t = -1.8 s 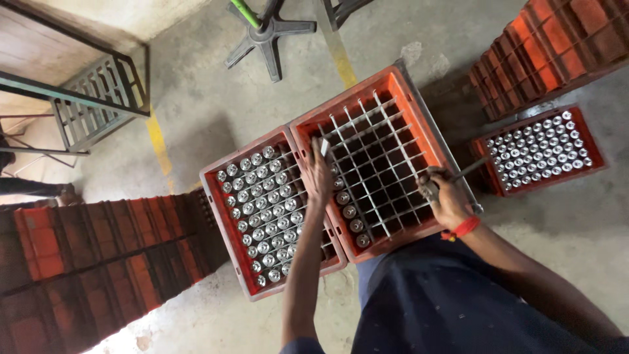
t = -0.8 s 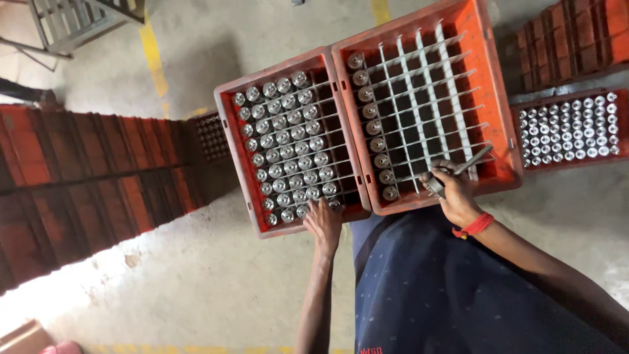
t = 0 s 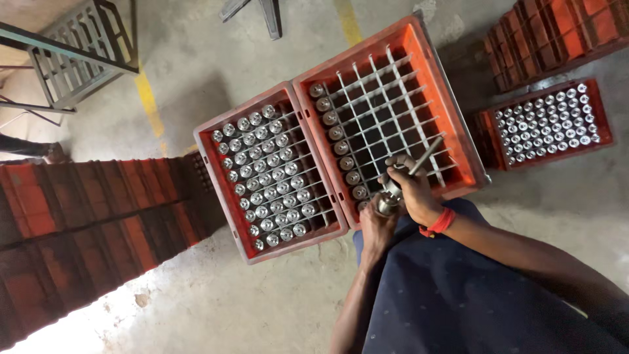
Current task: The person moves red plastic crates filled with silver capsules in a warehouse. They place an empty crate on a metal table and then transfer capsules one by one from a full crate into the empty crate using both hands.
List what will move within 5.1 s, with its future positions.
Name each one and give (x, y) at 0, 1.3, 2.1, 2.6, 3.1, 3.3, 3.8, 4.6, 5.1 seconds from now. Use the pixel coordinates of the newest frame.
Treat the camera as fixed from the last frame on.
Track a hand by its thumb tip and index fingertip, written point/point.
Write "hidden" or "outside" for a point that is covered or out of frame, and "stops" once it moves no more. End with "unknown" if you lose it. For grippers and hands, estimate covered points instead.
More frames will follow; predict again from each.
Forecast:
metal gauge tool with rod handle: (403, 179) (428, 183) (414, 180) (436, 171) (426, 180) (423, 187) (408, 185) (439, 178) (427, 182)
silver capsule: (308, 210) (300, 219) (404, 204) (375, 186) stops
silver capsule: (303, 196) (303, 196) (303, 196) (303, 196) (299, 202) (298, 217) (397, 201) (369, 172) (369, 172)
silver capsule: (297, 182) (297, 182) (297, 182) (297, 182) (297, 182) (297, 182) (297, 182) (297, 182) (294, 197)
left hand: (396, 208)/(388, 202) (312, 220)/(296, 218) (420, 212)/(408, 198) (358, 207)/(361, 190) (310, 202)/(297, 199) (300, 214)/(289, 206) (411, 212)/(403, 200) (327, 189)/(322, 183) (299, 198)/(283, 193)
right hand: (391, 173)/(389, 168) (417, 175)/(414, 172) (397, 179)/(392, 176) (425, 162)/(424, 159) (414, 172)/(412, 169) (409, 180)/(406, 176) (390, 179)/(387, 176) (427, 168)/(425, 165) (416, 174)/(414, 171)

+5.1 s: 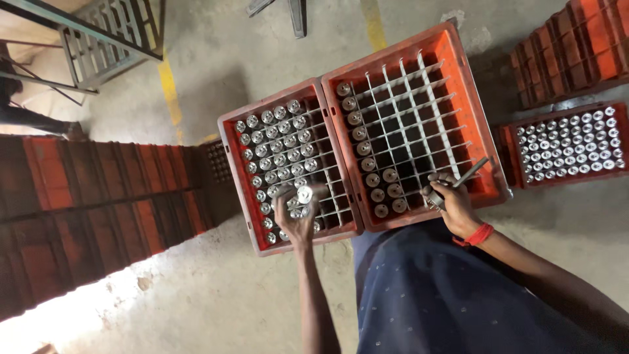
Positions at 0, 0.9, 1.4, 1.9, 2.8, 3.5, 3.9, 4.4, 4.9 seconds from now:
metal gauge tool with rod handle: (444, 192) (443, 171) (456, 184) (436, 187) (429, 181) (459, 185) (450, 189) (424, 181) (443, 173)
silver capsule: (311, 194) (405, 197) (384, 159) stops
silver capsule: (311, 165) (311, 165) (311, 165) (307, 170) (418, 202) (380, 144) stops
silver capsule: (308, 150) (308, 150) (308, 150) (308, 150) (308, 150) (308, 150) (305, 154) (395, 202) (418, 199)
left hand: (315, 196)/(299, 189) (420, 205)/(396, 187) (350, 179)/(348, 171) (321, 167)/(306, 159) (429, 214)/(419, 202) (338, 155)/(335, 149) (318, 152)/(301, 148) (403, 205)/(396, 193) (425, 207)/(412, 191)
right hand: (433, 183)/(432, 180) (432, 162)/(429, 157) (447, 175)/(445, 171) (426, 179)/(425, 176) (413, 178)/(410, 173) (448, 175)/(448, 171) (439, 181)/(437, 177) (410, 177)/(407, 171) (433, 164)/(431, 159)

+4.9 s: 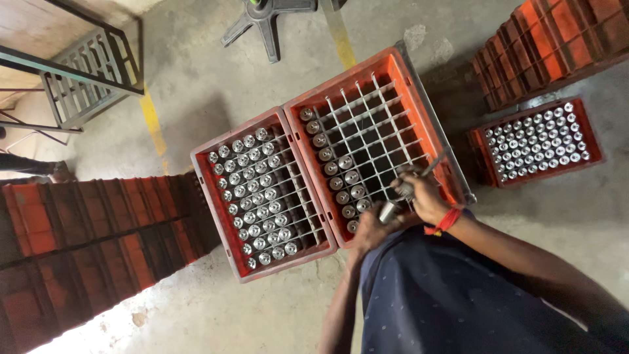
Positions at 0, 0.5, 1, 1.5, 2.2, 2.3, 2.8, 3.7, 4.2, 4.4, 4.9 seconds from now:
metal gauge tool with rod handle: (414, 183) (436, 187) (424, 196) (401, 199) (417, 175) (434, 164) (435, 191) (390, 195) (408, 186) (443, 166) (440, 195)
silver capsule: (389, 211) (340, 148) stops
silver capsule: (273, 161) (273, 161) (274, 162) (326, 199) (382, 202) (346, 168) (334, 134) stops
silver capsule: (267, 148) (267, 148) (267, 148) (267, 148) (267, 148) (267, 148) (267, 148) (363, 216) (395, 210) (349, 169) (328, 121)
left hand: (400, 217)/(387, 202) (329, 167)/(331, 150) (290, 152)/(273, 148) (348, 193)/(341, 197) (393, 206)/(379, 191) (357, 173)/(343, 160) (288, 150)/(283, 142) (372, 219)/(366, 207) (409, 221)/(395, 206) (361, 173)/(348, 161) (298, 135)/(294, 128)
right hand: (403, 174)/(401, 170) (426, 177)/(424, 174) (415, 189)/(414, 185) (388, 191)/(387, 186) (405, 168)/(403, 164) (423, 155)/(422, 150) (425, 182)/(424, 177) (377, 189)/(376, 184) (395, 180)/(393, 177) (432, 155)/(431, 152) (430, 187)/(428, 183)

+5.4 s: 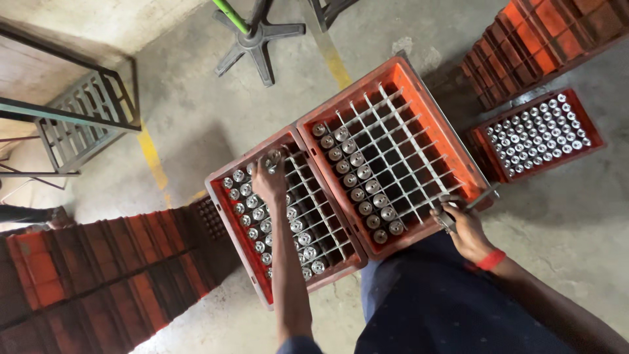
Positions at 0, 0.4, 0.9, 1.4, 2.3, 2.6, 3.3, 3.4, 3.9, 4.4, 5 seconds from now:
metal gauge tool with rod handle: (456, 213) (423, 206) (421, 203) (441, 178) (468, 204) (432, 213) (419, 214) (422, 208) (451, 193) (457, 199) (436, 212)
silver capsule: (272, 159) (346, 207) (413, 225) (422, 202) (332, 122) stops
silver capsule: (317, 267) (317, 267) (317, 267) (317, 267) (320, 265) (321, 264) (376, 235) (402, 236) (425, 227) (411, 220) (411, 220)
silver capsule: (310, 253) (310, 253) (310, 253) (310, 253) (310, 253) (310, 253) (310, 253) (310, 253) (310, 253) (310, 253) (308, 272)
left hand: (280, 157)/(266, 153) (363, 203)/(358, 204) (428, 231)/(415, 225) (431, 209)/(412, 194) (324, 248)/(319, 242) (320, 267)/(324, 256) (391, 232)/(386, 233) (411, 237)/(401, 232) (439, 238)/(420, 220) (378, 245)/(375, 238) (315, 274)/(298, 267)
right hand: (446, 206)/(444, 201) (409, 201)/(407, 196) (403, 203)/(399, 201) (431, 168)/(429, 163) (470, 179)/(459, 191) (421, 203)/(415, 213) (410, 200)/(401, 199) (413, 196)/(401, 197) (444, 175)/(427, 181) (456, 181)/(440, 184) (429, 195)/(415, 201)

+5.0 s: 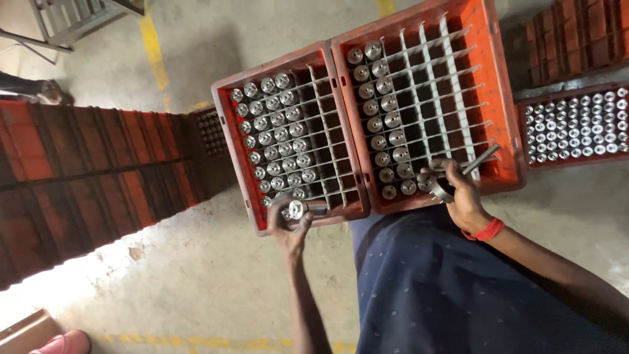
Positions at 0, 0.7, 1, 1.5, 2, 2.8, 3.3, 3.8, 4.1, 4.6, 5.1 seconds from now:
metal gauge tool with rod handle: (452, 181) (457, 177) (485, 154) (474, 170) (451, 174) (461, 160) (473, 169) (457, 171) (435, 171) (444, 173) (486, 147)
silver capsule: (306, 209) (437, 198) (419, 175) (421, 167) stops
silver capsule: (309, 176) (309, 176) (309, 176) (309, 176) (302, 194) (434, 187) (416, 149) stops
silver capsule: (304, 160) (304, 160) (304, 160) (304, 160) (304, 160) (304, 160) (304, 160) (300, 167) (330, 166) (428, 191) (413, 133)
left hand: (311, 214)/(295, 202) (447, 211)/(438, 181) (412, 190)/(409, 162) (318, 184)/(305, 177) (317, 191)/(301, 183) (444, 196)/(426, 176) (382, 171)/(383, 160) (309, 165)/(294, 159) (346, 160)/(339, 166) (436, 201)/(428, 190) (401, 149)/(410, 128)
right hand: (451, 162)/(433, 165) (450, 163)/(430, 171) (486, 133)/(470, 139) (478, 154)/(463, 158) (449, 158)/(436, 164) (462, 141)/(445, 148) (477, 150)/(465, 150) (459, 154)/(447, 158) (436, 156)/(427, 159) (436, 161)/(425, 168) (495, 128)/(478, 132)

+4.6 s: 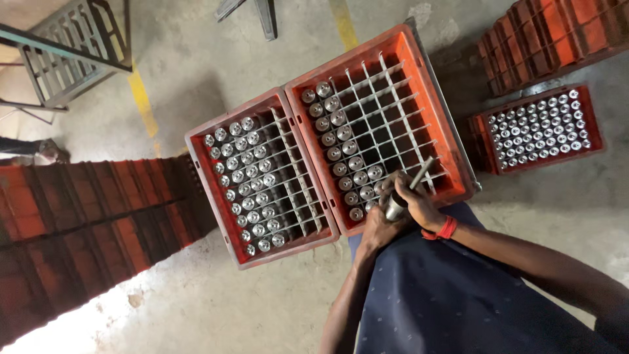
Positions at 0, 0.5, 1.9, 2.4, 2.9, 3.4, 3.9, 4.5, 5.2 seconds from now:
metal gauge tool with rod handle: (407, 190) (446, 161) (405, 189) (448, 170) (449, 181) (426, 189) (401, 184) (452, 163) (439, 177)
silver capsule: (394, 208) (368, 158) stops
silver capsule: (268, 180) (268, 180) (392, 208) (403, 202) (409, 194) stops
silver capsule: hidden hidden hidden hidden hidden (264, 224) (382, 209) (397, 188) (405, 178)
left hand: (408, 216)/(400, 207) (367, 171)/(371, 152) (402, 220)/(392, 201) (407, 212)/(402, 190) (306, 211)/(301, 201) (269, 224)/(255, 222) (391, 214)/(384, 204) (401, 200)/(402, 178) (286, 221)/(271, 222)
right hand: (398, 180)/(389, 187) (451, 143)/(437, 148) (398, 175)/(388, 185) (450, 151)/(435, 159) (453, 165)/(449, 158) (423, 170)/(413, 178) (399, 169)/(388, 177) (453, 143)/(440, 150) (436, 161)/(429, 166)

